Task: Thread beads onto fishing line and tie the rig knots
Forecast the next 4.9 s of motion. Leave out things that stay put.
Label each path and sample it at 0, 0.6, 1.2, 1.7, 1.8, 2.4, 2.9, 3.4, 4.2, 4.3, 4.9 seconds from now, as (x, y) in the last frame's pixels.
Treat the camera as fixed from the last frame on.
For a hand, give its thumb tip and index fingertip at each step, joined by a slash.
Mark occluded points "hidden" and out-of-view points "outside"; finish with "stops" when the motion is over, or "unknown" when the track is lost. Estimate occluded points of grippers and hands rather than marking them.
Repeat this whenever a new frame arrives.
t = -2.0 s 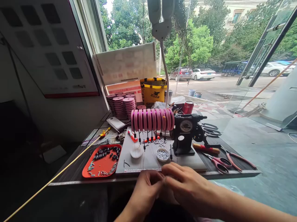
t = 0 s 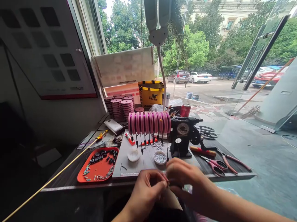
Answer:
thin fishing line with small black beads: (167, 180) (162, 178) (164, 182) (157, 171) (157, 169) (161, 184) (156, 170) (158, 173) (161, 186) (157, 185) (156, 172)
left hand: (166, 184)/(168, 187) (164, 183)/(166, 188) (162, 185)/(161, 184) (156, 181)/(162, 182) (157, 186)/(165, 185) (159, 188)/(159, 187) (156, 188)/(163, 185) (158, 186)/(163, 194) (161, 189)/(159, 190) (162, 189)/(158, 191) (156, 178)/(159, 187)
right hand: (168, 184)/(167, 183) (163, 185)/(168, 194) (168, 195)/(166, 199) (157, 171)/(161, 176) (156, 165)/(160, 170) (160, 200)/(159, 202) (154, 170)/(160, 171) (162, 181)/(160, 182) (160, 200)/(159, 205) (158, 196)/(161, 204) (155, 177)/(160, 178)

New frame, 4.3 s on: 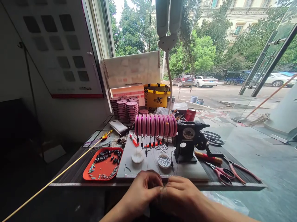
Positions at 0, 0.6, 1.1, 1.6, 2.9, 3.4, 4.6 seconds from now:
thin fishing line with small black beads: (163, 187) (162, 174) (163, 175) (168, 192) (168, 191) (171, 191) (173, 185)
left hand: (168, 191)/(164, 193) (161, 180)/(164, 189) (163, 190)/(170, 194) (165, 195)/(167, 194) (168, 191)/(171, 195) (171, 192)/(174, 196) (169, 188)/(172, 190)
right hand: (164, 198)/(167, 207) (162, 178)/(166, 180) (164, 177)/(168, 177) (170, 205)/(172, 211) (172, 208)/(168, 212) (179, 212)/(171, 215) (176, 187)/(172, 185)

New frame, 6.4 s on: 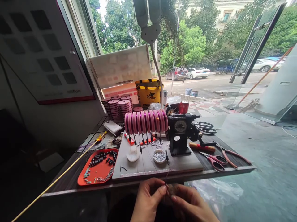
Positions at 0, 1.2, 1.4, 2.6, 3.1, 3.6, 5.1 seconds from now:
thin fishing line with small black beads: (167, 183) (173, 190) (175, 190) (165, 207) (163, 216) outside outside
left hand: (166, 185)/(165, 186) (174, 197)/(173, 191) (176, 198)/(174, 195) (163, 202)/(160, 213) unknown
right hand: (171, 197)/(170, 203) (191, 191)/(187, 184) (191, 187)/(188, 182) unknown

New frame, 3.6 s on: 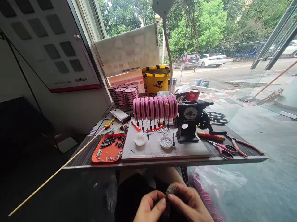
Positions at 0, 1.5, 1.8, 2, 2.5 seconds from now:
right hand: (169, 196)/(170, 203) (170, 203)/(166, 199) (166, 196)/(173, 204) (167, 193)/(174, 201) (169, 193)/(173, 200)

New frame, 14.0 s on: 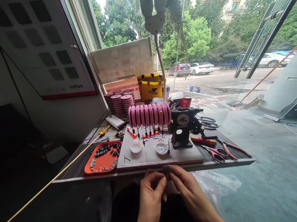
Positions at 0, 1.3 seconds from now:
right hand: (169, 173)/(163, 176) (180, 167)/(183, 175)

